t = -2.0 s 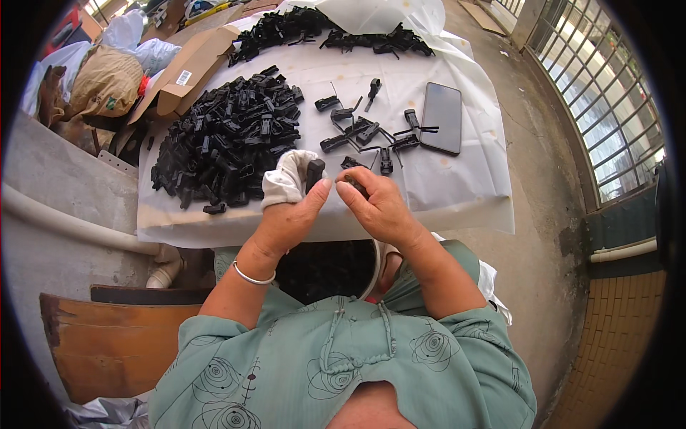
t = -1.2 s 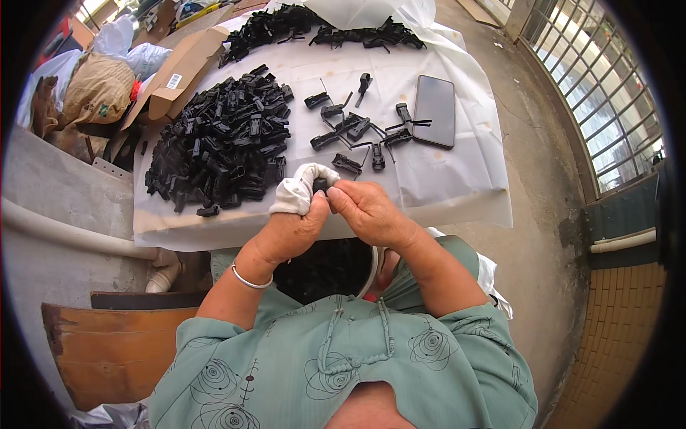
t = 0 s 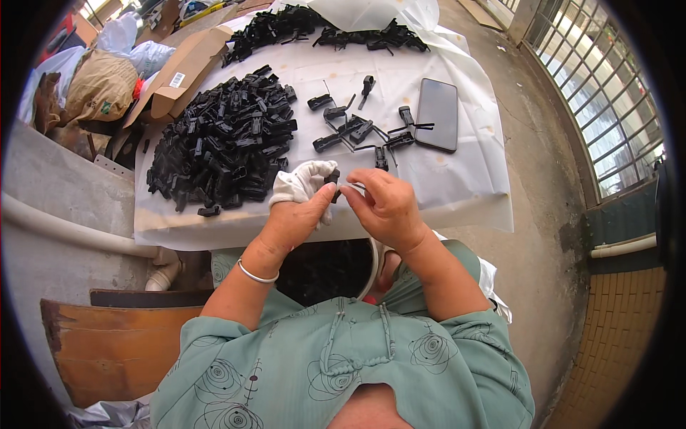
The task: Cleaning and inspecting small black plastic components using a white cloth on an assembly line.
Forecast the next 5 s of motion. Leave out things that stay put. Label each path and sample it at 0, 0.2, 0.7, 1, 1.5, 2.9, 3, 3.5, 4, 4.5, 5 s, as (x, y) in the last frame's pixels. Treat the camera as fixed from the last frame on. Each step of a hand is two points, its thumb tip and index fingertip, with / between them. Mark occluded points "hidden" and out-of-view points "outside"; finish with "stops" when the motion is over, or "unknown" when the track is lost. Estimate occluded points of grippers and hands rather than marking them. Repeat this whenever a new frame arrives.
small black plastic component: (332, 180) (339, 193) (329, 192) (335, 189) (327, 180) (325, 194) (319, 192) (326, 198) (318, 195) hidden hidden
small black plastic component: (381, 159) (381, 159) (381, 159) (381, 159) (381, 159) (381, 159) (381, 159) (381, 159) (381, 159) (377, 159) (363, 173)
left hand: (333, 184)/(332, 170) (339, 198)/(343, 180) (335, 199)/(336, 180) (337, 198)/(339, 176) (334, 195)/(330, 172) (327, 207)/(338, 190) (324, 206)/(335, 190) (328, 208)/(337, 193) (315, 202)/(322, 178) (260, 159)/(264, 131) (296, 180)/(307, 155)
right hand: (342, 194)/(348, 188) (341, 189)/(351, 186) (338, 191)/(347, 202) (341, 191)/(350, 202) (347, 186)/(352, 195) (338, 195)/(347, 198) (342, 194)/(347, 198) (334, 203)/(344, 211) (337, 201)/(349, 211) (367, 177)/(380, 168) (364, 185)/(374, 172)

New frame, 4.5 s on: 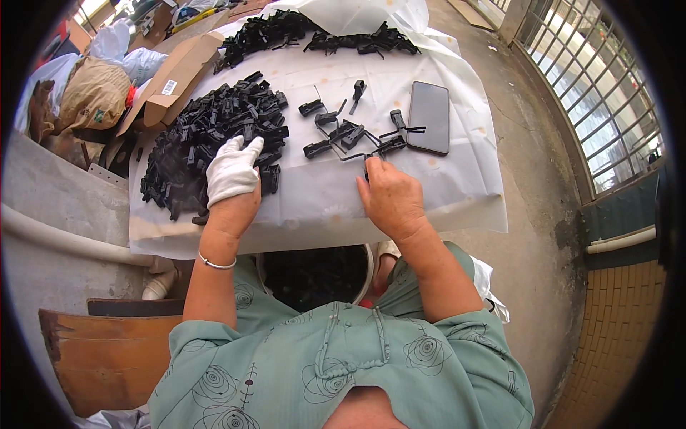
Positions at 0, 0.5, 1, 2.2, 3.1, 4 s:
small black plastic component: (370, 164) (356, 178) (345, 202) (324, 194) (316, 195) (321, 201)
left hand: (252, 166)/(256, 138) (289, 186)/(299, 162) (331, 215)/(340, 198) (321, 201)/(323, 188) (320, 204)/(316, 182) (323, 214)/(337, 196)
right hand: (360, 181)/(373, 172) (357, 190)/(367, 177) (341, 214)/(350, 200) (322, 213)/(331, 209) (322, 195)/(327, 208) (327, 198)/(335, 190)

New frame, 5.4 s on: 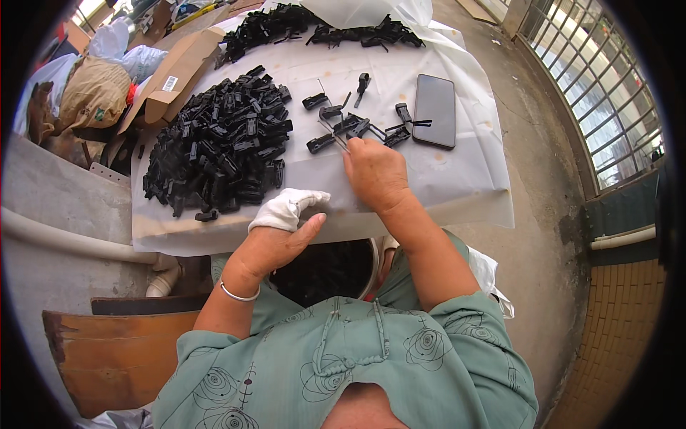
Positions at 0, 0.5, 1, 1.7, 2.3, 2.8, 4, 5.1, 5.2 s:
small black plastic component: (320, 143) (338, 207) (342, 201) (326, 186) (320, 187) (322, 189) (318, 198) (301, 194) (300, 194)
left hand: (319, 221)/(324, 200) (328, 223)/(339, 201) (335, 215)/(337, 198) (323, 186)/(326, 172) (322, 201)/(321, 179) (323, 202)/(321, 178) (307, 189)/(317, 182) (300, 195)/(313, 173) (301, 195)/(313, 174)
right hand: (343, 153)/(355, 156) (355, 163)/(361, 170) (331, 178)/(328, 186) (313, 217)/(318, 204) (330, 195)/(340, 200) (329, 198)/(335, 203) (332, 207)/(324, 191) (325, 214)/(322, 201) (325, 215)/(322, 201)

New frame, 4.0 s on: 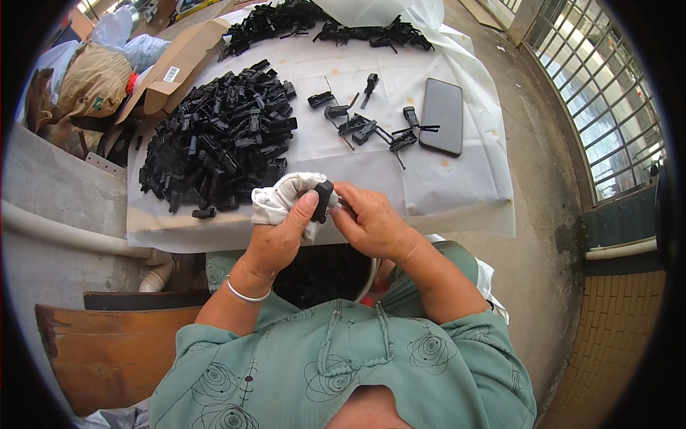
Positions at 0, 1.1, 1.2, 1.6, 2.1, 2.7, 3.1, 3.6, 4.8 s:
small black plastic component: (323, 201) (305, 195) (305, 196) (316, 199) (319, 203) (318, 203) (319, 202) (310, 218) hidden
small black plastic component: (403, 140) (403, 140) (403, 140) (403, 140) (403, 140) (403, 140) (403, 140) (403, 140) (340, 186)
left hand: (313, 191)/(322, 184) (305, 196)/(318, 174) (305, 197)/(319, 175) (313, 205)/(327, 186) (315, 211)/(331, 190) (324, 220)/(334, 192) (325, 213)/(333, 190) (314, 228)/(324, 204) (339, 202)/(342, 181)
right hand: (336, 210)/(328, 193) (329, 217)/(327, 204) (329, 218)/(327, 204) (330, 221)/(331, 206) (328, 224)/(330, 206) (334, 205)/(342, 201) (333, 206)/(339, 216) (348, 194)/(360, 197) (349, 195)/(355, 203)

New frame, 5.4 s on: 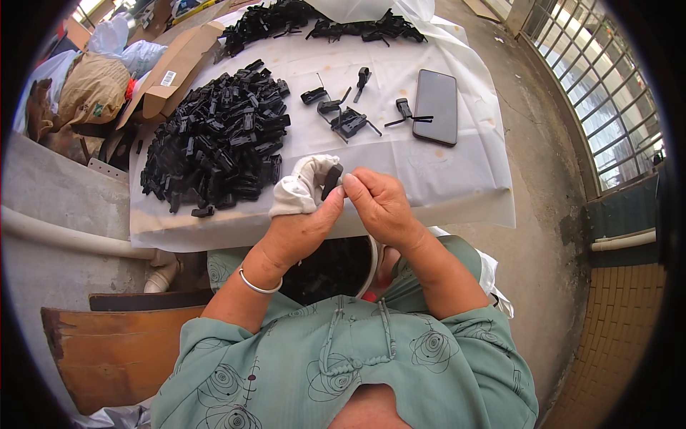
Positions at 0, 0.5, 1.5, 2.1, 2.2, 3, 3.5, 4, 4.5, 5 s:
small black plastic component: (354, 125) (354, 125) (354, 125) (337, 155) (343, 164) (338, 175) (315, 166) (322, 180) (322, 183) hidden
left hand: (336, 187)/(331, 161) (331, 198)/(340, 170) (280, 158)/(277, 118) (336, 172)/(331, 147) (338, 179)/(339, 155) (336, 186)/(339, 162) (320, 174)/(319, 147) (328, 195)/(338, 173) (324, 195)/(330, 175) (245, 150)/(235, 108)
right hand: (344, 182)/(344, 191) (342, 197)/(345, 185) (352, 147)/(360, 153) (339, 188)/(351, 190) (344, 180)/(360, 182) (340, 177)/(340, 193) (342, 189)/(343, 180) (341, 185)/(348, 183) (326, 187)/(336, 197) (337, 150)/(352, 148)

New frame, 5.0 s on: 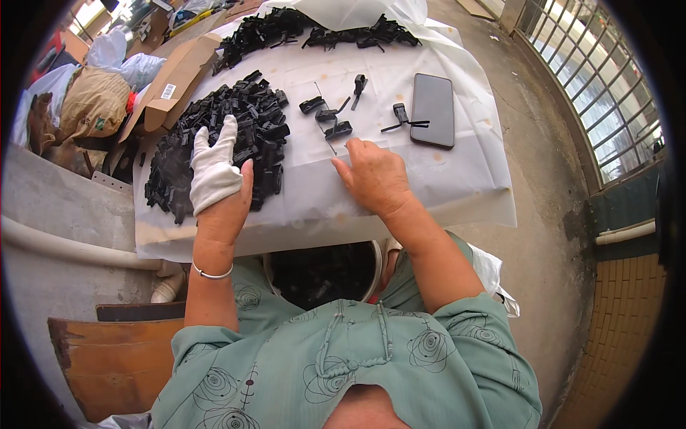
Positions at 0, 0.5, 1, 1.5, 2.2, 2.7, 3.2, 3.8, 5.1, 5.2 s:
small black plastic component: (338, 131) (324, 151) (328, 173) (334, 177) (327, 176) stops
left hand: (247, 161)/(235, 119) (311, 174)/(307, 150) (324, 179)/(325, 163) (327, 192)/(333, 169) (325, 192)/(327, 171) (327, 192)/(329, 170) (327, 196)/(328, 174) stops
right hand: (338, 158)/(353, 155) (337, 180)/(342, 178) (332, 206)/(325, 197) (335, 185)/(344, 183) (334, 190)/(337, 191) (336, 187)/(343, 193) (333, 186)/(346, 196) (334, 188)/(346, 197) (333, 193)/(338, 198) (333, 192)/(337, 198)

